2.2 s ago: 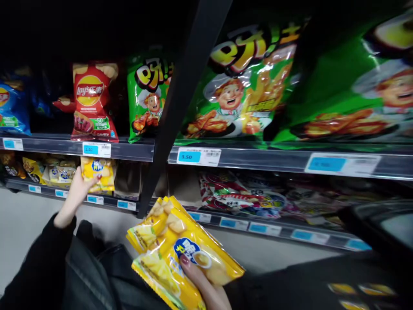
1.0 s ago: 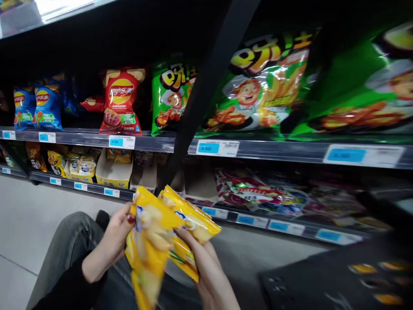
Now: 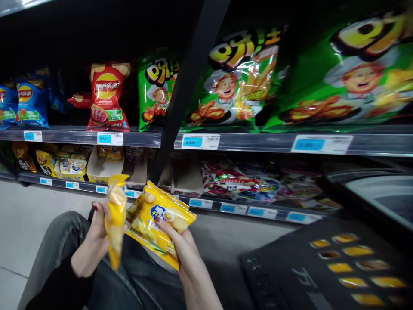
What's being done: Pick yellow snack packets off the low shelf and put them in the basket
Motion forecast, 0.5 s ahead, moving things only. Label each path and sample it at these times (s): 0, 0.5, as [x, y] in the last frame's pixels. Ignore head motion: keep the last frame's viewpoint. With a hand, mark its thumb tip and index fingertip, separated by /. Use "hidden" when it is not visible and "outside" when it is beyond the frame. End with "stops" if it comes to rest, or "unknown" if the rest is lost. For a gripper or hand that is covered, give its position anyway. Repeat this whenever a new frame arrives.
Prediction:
bunch of yellow snack packets: [159, 222] [151, 242]
yellow snack packet: [116, 217] [149, 226]
left hand: [107, 205]/[118, 202] [143, 219]/[140, 211]

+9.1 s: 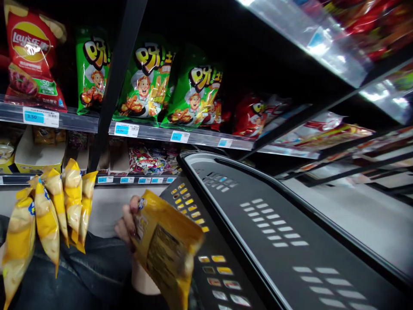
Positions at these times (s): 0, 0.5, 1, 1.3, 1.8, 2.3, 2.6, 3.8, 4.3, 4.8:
bunch of yellow snack packets: hidden hidden [81, 217] [83, 199] [76, 199] [76, 199] [76, 200] hidden hidden [82, 208]
yellow snack packet: [166, 245] [120, 209] hidden hidden hidden hidden hidden hidden hidden hidden
yellow snack packet: hidden hidden [66, 237] [80, 219] [117, 218] [160, 222] [154, 214] [134, 213] [110, 208] hidden
yellow snack packet: hidden hidden hidden hidden [68, 204] [63, 204] [62, 204] hidden hidden [69, 219]
right hand: [152, 209]/[136, 214] [125, 203]/[127, 213] [104, 215]/[106, 215] [85, 212]/[90, 209] [131, 204]/[128, 198] [137, 202]/[130, 205] [133, 201]/[130, 201] [147, 201]/[149, 206] [110, 199]/[110, 205] [101, 216]/[108, 210]

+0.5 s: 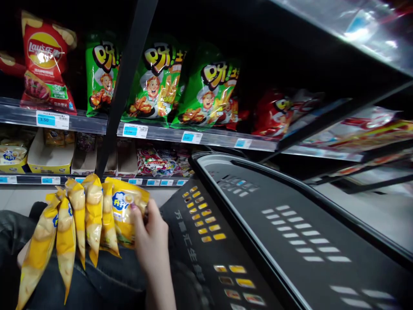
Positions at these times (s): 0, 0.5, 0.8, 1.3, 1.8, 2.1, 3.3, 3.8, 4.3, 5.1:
bunch of yellow snack packets: hidden [89, 217] [91, 200] [84, 200] [84, 199] [84, 200] hidden hidden [90, 208] [86, 203]
yellow snack packet: hidden [75, 236] [88, 220] [126, 220] [170, 225] [164, 217] [143, 215] [118, 209] hidden hidden
yellow snack packet: hidden hidden hidden [77, 204] [71, 203] [71, 204] hidden hidden [77, 219] [98, 218]
right hand: [133, 205]/[136, 215] [113, 216]/[114, 216] [93, 213]/[98, 209] [140, 206]/[136, 200] [146, 204]/[139, 207] [142, 203]/[139, 203] [156, 203]/[158, 209] [118, 201]/[118, 207] [110, 217]/[117, 212] [120, 209]/[115, 202]

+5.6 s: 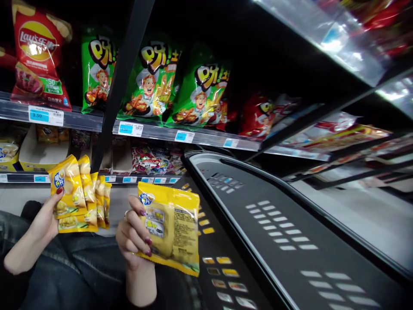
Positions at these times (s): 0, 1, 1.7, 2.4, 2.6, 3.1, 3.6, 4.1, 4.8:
bunch of yellow snack packets: [79, 198] [81, 201] [79, 204] [90, 214] [87, 216] [89, 212] [91, 220] [87, 208] [85, 208]
yellow snack packet: [169, 226] [152, 216] [109, 204] hidden hidden hidden hidden hidden hidden
yellow snack packet: [66, 188] [64, 193] [54, 192] [75, 209] [72, 212] [77, 208] [92, 206] [160, 219] [180, 219]
left hand: [66, 193]/[71, 184] [62, 194]/[67, 183] [54, 199]/[56, 194] [73, 200]/[80, 196] [68, 204]/[79, 199] [78, 200]/[85, 199] [81, 208]/[84, 208] [85, 215]/[83, 202] [79, 214]/[76, 201]
right hand: [142, 204]/[140, 214] [173, 201]/[160, 211] [121, 195]/[114, 202] [107, 201]/[107, 198] [105, 200]/[106, 198] [119, 201]/[124, 197] [106, 200]/[106, 206] [145, 200]/[141, 201] [151, 201]/[143, 205]

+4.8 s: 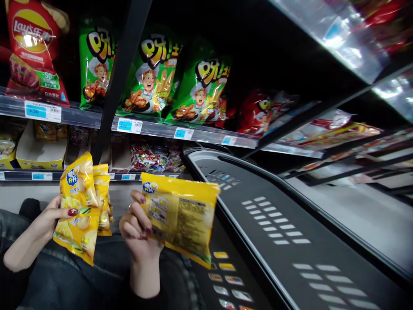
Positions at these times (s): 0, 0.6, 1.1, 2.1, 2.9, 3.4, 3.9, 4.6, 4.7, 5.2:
bunch of yellow snack packets: [84, 205] [83, 217] [81, 227] [80, 207] [80, 207] [78, 215] [76, 224] [83, 219] stops
yellow snack packet: [179, 215] [128, 199] [113, 198] hidden hidden hidden hidden hidden hidden hidden
yellow snack packet: [79, 183] [74, 192] [70, 199] [138, 207] [165, 202] [149, 193] [123, 201] hidden hidden hidden
yellow snack packet: hidden hidden hidden [76, 217] [71, 223] [59, 236] [44, 251] [83, 233] [79, 232] [82, 230]
right hand: [150, 198]/[142, 202] [139, 196]/[134, 196] [122, 196]/[117, 194] [151, 198]/[150, 197] [143, 197]/[141, 203] [172, 197]/[165, 204] [123, 201]/[119, 200] [87, 217]/[99, 181] [86, 217]/[98, 182] [91, 211]/[95, 186]

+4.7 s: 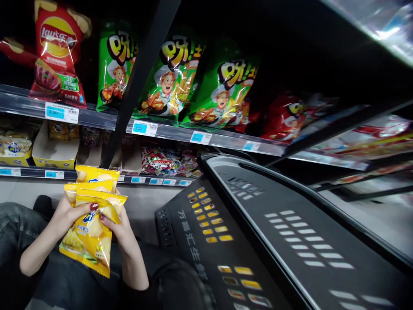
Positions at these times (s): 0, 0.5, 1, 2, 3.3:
bunch of yellow snack packets: [94, 220] [94, 220] [89, 209] [80, 186] [82, 192]
yellow snack packet: [93, 232] [94, 230] [89, 219] [93, 216] [167, 228]
left hand: [95, 202]/[96, 187] [93, 204]/[101, 197] [91, 196]/[93, 186] [80, 188]/[81, 179] [79, 195]/[80, 179]
right hand: [100, 218]/[110, 183] [105, 212]/[108, 188] [116, 205]/[126, 202] [96, 209]/[104, 207] [142, 201]/[132, 208]

